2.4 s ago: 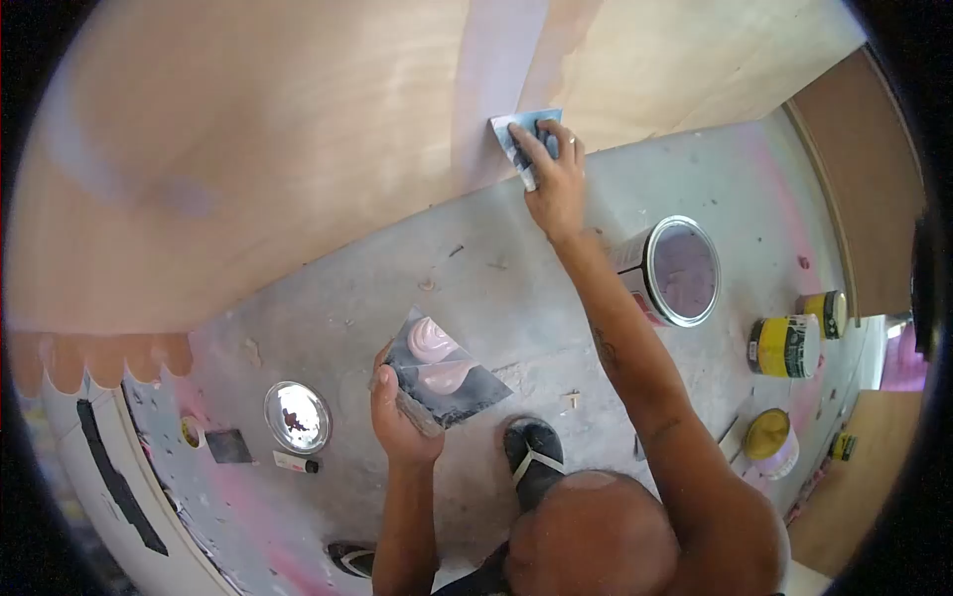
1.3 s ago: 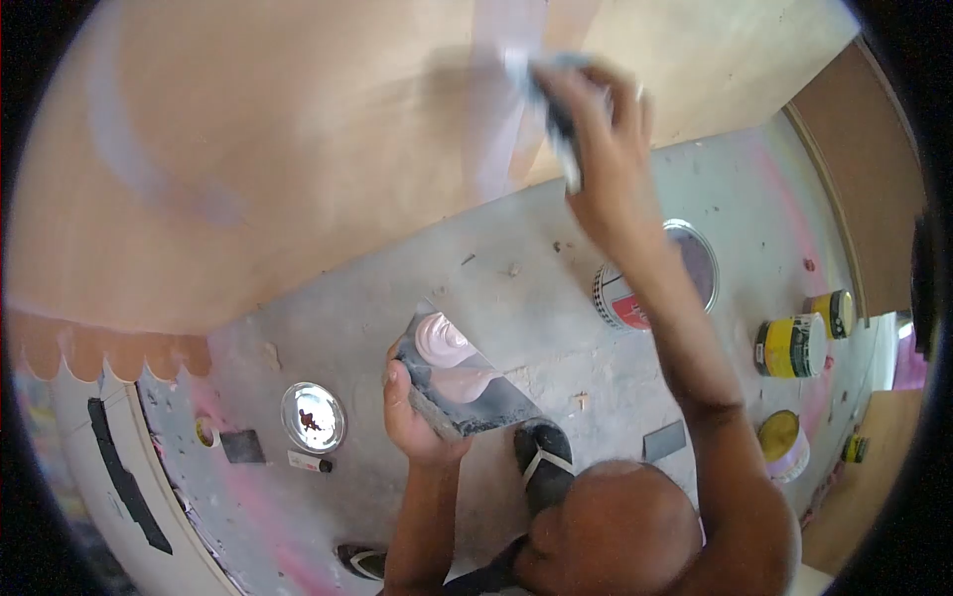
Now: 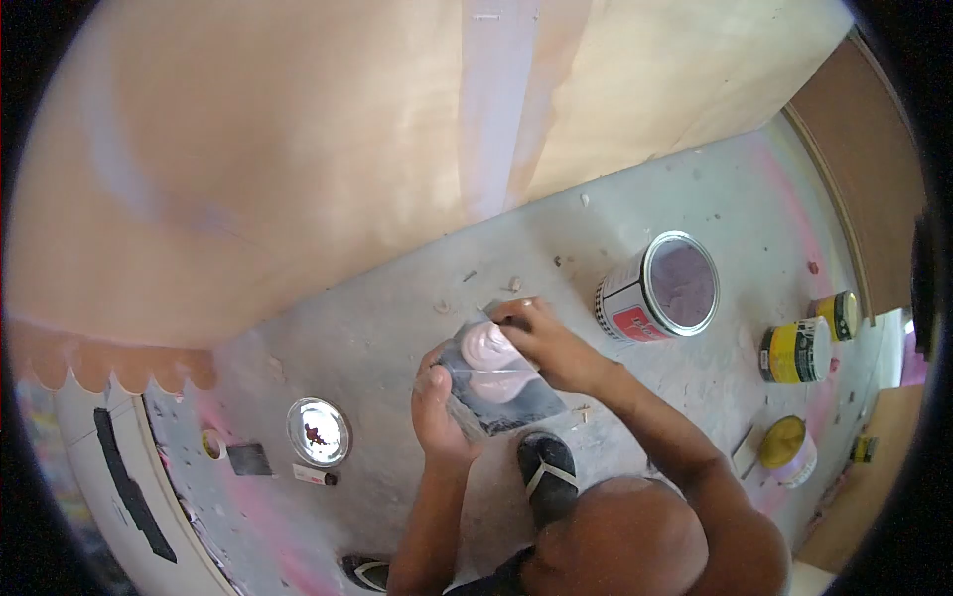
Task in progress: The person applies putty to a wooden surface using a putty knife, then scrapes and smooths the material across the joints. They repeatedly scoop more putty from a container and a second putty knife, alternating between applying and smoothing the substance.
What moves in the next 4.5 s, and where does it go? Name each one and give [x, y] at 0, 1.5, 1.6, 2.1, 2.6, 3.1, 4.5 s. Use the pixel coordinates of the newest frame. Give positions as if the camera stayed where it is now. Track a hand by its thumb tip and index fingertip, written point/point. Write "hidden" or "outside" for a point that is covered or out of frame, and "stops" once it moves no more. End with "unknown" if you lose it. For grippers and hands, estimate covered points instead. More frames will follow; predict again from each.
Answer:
wide steel putty knife: [506, 317] hidden hidden [500, 73] [505, 301] hidden hidden
wide steel putty knife: [494, 384] [451, 361] [451, 359] [446, 351] [479, 430] [502, 396] [506, 416]
left hand: [431, 368]/[462, 335] [454, 403]/[433, 329] [449, 397]/[427, 327] [443, 393]/[425, 330] [377, 417]/[429, 360] [410, 392]/[461, 342] [404, 417]/[462, 352]

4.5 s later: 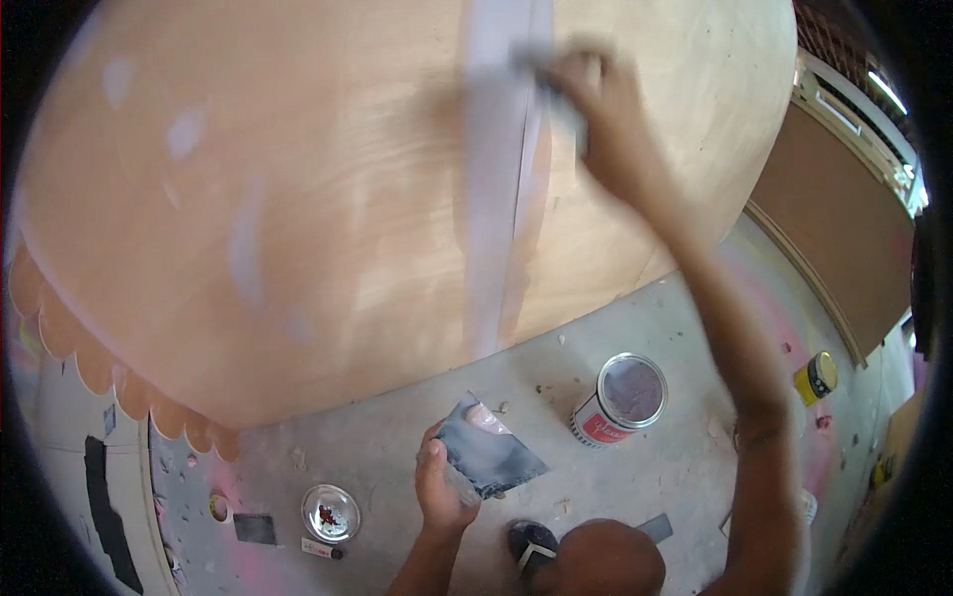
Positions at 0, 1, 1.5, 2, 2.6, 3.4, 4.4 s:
wide steel putty knife: [548, 86] [503, 274] [490, 415] [491, 341] [492, 261] [558, 401] [544, 252]
wide steel putty knife: [485, 451] [480, 451] [480, 462] [489, 457] [466, 454] [483, 437] [565, 303]
left hand: [431, 445]/[462, 420] [441, 441]/[462, 426] [425, 452]/[447, 430] [441, 452]/[467, 432] [427, 447]/[447, 430] [423, 433]/[449, 410] [463, 260]/[504, 261]
right hand: [569, 108]/[531, 69] [519, 296]/[496, 262] [517, 437]/[471, 423] outside [504, 279]/[482, 252] [549, 415]/[541, 377] [574, 313]/[556, 254]

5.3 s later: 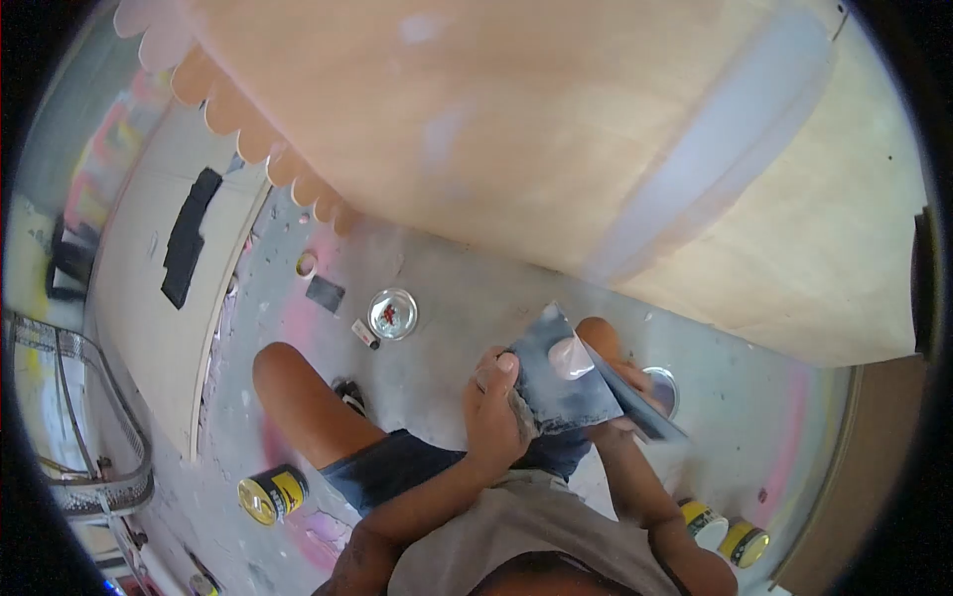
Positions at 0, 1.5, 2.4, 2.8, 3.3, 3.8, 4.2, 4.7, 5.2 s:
wide steel putty knife: [634, 402] [558, 371] [738, 387] [848, 312] [862, 191] [871, 186] [731, 380] [732, 334] [739, 355]
wide steel putty knife: [558, 380] [492, 309] [662, 286] [630, 347] [575, 318] [586, 314] [691, 312] [698, 334] [690, 288]
left hand: [504, 362]/[526, 360] [436, 297]/[460, 271] [614, 252]/[643, 257] [609, 334]/[614, 330] [549, 294]/[559, 306] [562, 278]/[577, 284] [688, 268]/[713, 285] [691, 285]/[701, 284] [664, 273]/[675, 266]
right hand: [617, 378]/[608, 357] [545, 384]/[549, 365] [730, 400]/[734, 377] [844, 321]/[837, 314] [862, 234]/[874, 197] [869, 240]/[882, 197] [712, 382]/[748, 356] [752, 335]/[725, 333] [749, 369]/[735, 360]

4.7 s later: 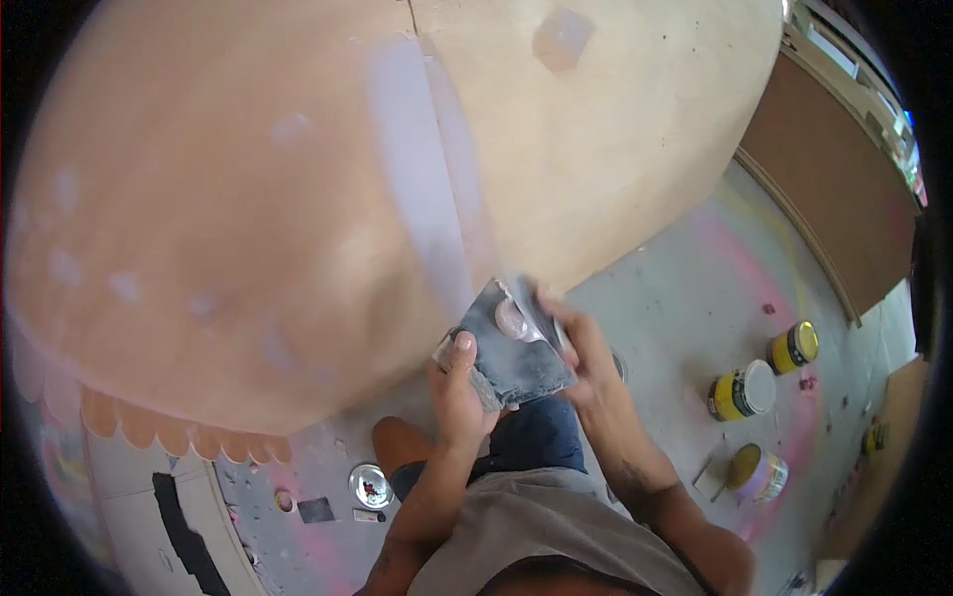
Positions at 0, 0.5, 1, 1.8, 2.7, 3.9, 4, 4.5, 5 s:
wide steel putty knife: [542, 316] [544, 335] [504, 50] hidden hidden [429, 450] [372, 359] [357, 417] outside
wide steel putty knife: [502, 353] [464, 334] [451, 402] [429, 406] [428, 393] [370, 426] [386, 438] [301, 439] [339, 434]
left hand: [457, 336]/[476, 318] [432, 348]/[444, 329] [425, 407]/[431, 389] [396, 390]/[409, 376] [388, 382]/[407, 368] [318, 430]/[343, 395] [324, 442]/[348, 408] [280, 461]/[288, 419] [316, 440]/[325, 418]
right hand: [556, 301]/[538, 319] [558, 339]/[549, 339] [515, 104]/[513, 82] unknown

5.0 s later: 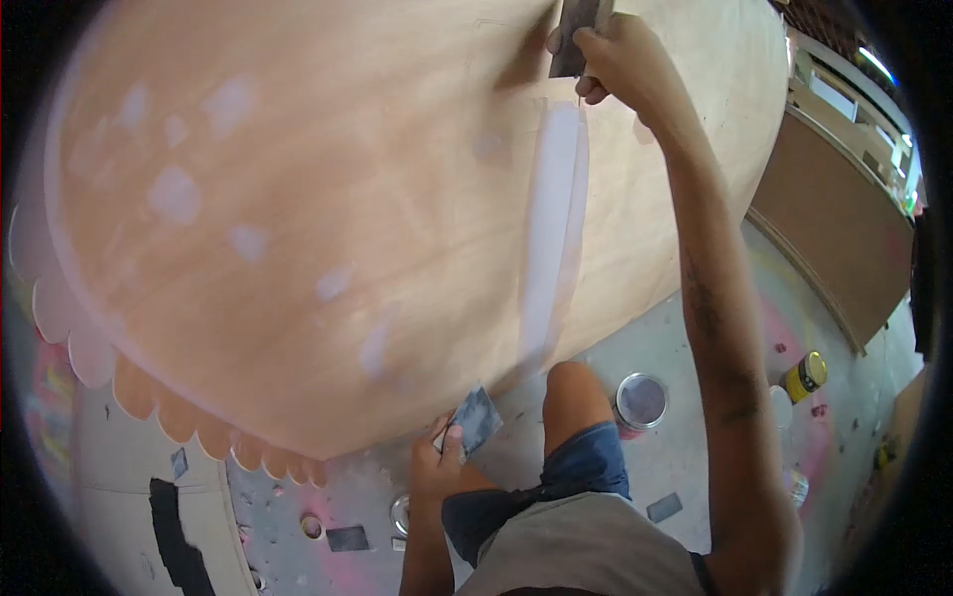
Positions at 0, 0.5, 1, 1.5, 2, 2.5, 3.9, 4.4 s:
wide steel putty knife: [578, 33] [461, 13] [448, 199] [559, 125] [456, 17] [440, 195] [490, 419] [525, 31]
wide steel putty knife: [472, 422] [454, 440] [454, 445] [467, 411] [455, 433] [460, 429] [448, 418] [475, 420]
left hand: [451, 426]/[454, 409] [437, 437]/[442, 432] [431, 446]/[440, 447] [424, 406]/[447, 395] [425, 430]/[438, 421] [431, 427]/[444, 420] [405, 411]/[432, 389] [428, 415]/[456, 398]
right hand: [578, 38]/[573, 59] [478, 52]/[486, 48] [467, 226]/[460, 195] [555, 144]/[558, 155] [485, 49]/[491, 41] [470, 217]/[458, 181] [506, 423]/[467, 399] [549, 53]/[538, 31]

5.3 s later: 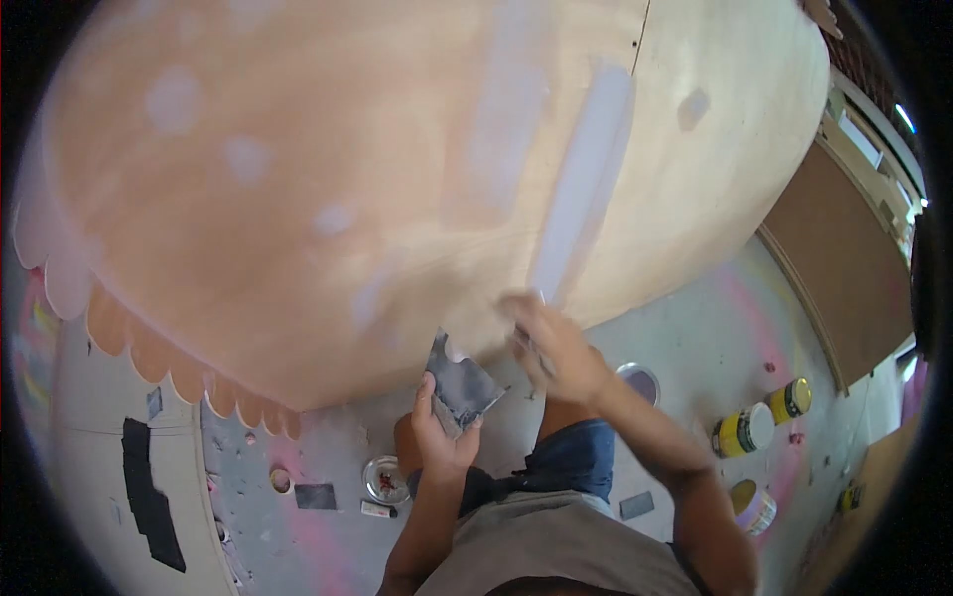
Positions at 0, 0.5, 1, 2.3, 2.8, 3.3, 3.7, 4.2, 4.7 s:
wide steel putty knife: [529, 343] [544, 332] [580, 291] [658, 17] outside [489, 160] [474, 248] [515, 320] outside
wide steel putty knife: [460, 386] [470, 373] [489, 369] [481, 389] [490, 377] [475, 378] [460, 368] [475, 377] [480, 368]
left hand: [422, 376]/[445, 364] [479, 409]/[455, 347] [489, 398]/[496, 360] [464, 398]/[466, 402] [471, 379]/[469, 391] [458, 394]/[446, 389] [436, 369]/[442, 358] [433, 363]/[455, 341] [452, 368]/[462, 348]
right hand: [519, 353]/[493, 320] [565, 331]/[552, 341] [611, 276]/[596, 282] [650, 35]/[651, 41] [550, 32]/[554, 22] [515, 189]/[505, 151] [499, 268]/[483, 236] [551, 332]/[515, 295] [602, 17]/[598, 3]

